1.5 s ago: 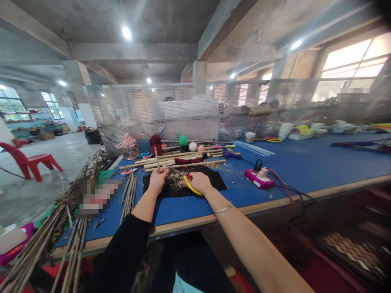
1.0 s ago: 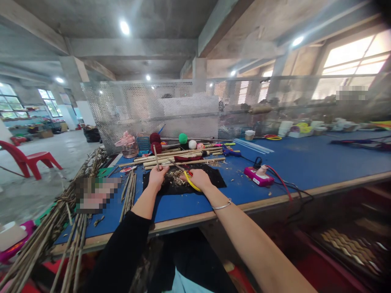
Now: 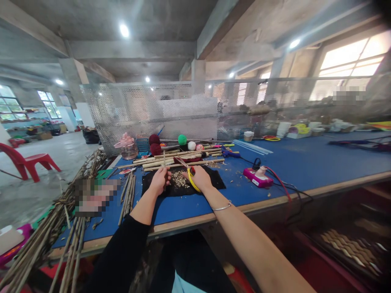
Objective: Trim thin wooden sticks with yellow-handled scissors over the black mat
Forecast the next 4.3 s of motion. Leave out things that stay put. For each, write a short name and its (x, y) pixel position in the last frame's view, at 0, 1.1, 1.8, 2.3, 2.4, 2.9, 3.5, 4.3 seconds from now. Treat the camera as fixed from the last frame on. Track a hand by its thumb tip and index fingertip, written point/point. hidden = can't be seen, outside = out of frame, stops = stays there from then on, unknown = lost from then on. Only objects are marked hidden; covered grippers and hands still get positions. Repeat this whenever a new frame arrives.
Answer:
yellow-handled scissors: (189, 173) (190, 172) (191, 170) (188, 171) (189, 170) (180, 173) (184, 170) (181, 173)
thin wooden stick: (165, 168) (162, 182) (169, 180) (174, 188) (175, 188) (169, 178) (173, 187) (182, 189)
left hand: (167, 167)/(169, 168) (164, 168)/(165, 173) (167, 163)/(171, 167) (174, 168)/(175, 171) (175, 169)/(176, 171) (160, 165)/(164, 165) (168, 168)/(169, 167) (178, 173)/(178, 169)
right hand: (185, 174)/(191, 172) (186, 172)/(191, 171) (187, 173)/(192, 171) (188, 173)/(190, 168) (188, 173)/(190, 168) (175, 177)/(179, 171) (178, 172)/(184, 170) (175, 177)/(180, 173)

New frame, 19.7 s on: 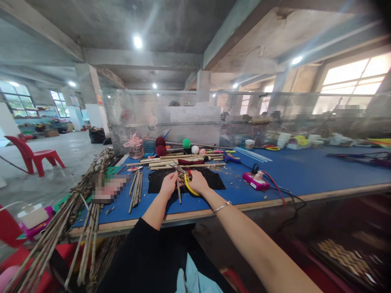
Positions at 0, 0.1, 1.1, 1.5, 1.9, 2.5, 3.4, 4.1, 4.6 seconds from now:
yellow-handled scissors: (186, 178) (185, 177) (185, 177) (187, 176) (185, 177) (185, 179) (184, 179) (193, 172) (190, 168)
right hand: (186, 180)/(189, 177) (184, 180)/(188, 175) (182, 180)/(186, 175) (182, 179)/(186, 175) (182, 180)/(189, 179) (182, 182)/(189, 175) (187, 180)/(189, 179) (188, 171)/(192, 173) (182, 171)/(186, 175)

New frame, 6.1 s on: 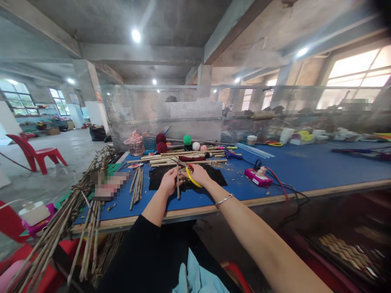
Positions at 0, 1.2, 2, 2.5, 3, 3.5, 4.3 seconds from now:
right hand: (183, 174)/(187, 168) (192, 176)/(192, 174) (188, 174)/(189, 169) (189, 176)/(191, 174) (193, 178)/(193, 176) (191, 177)/(192, 176) (184, 179)/(189, 173)

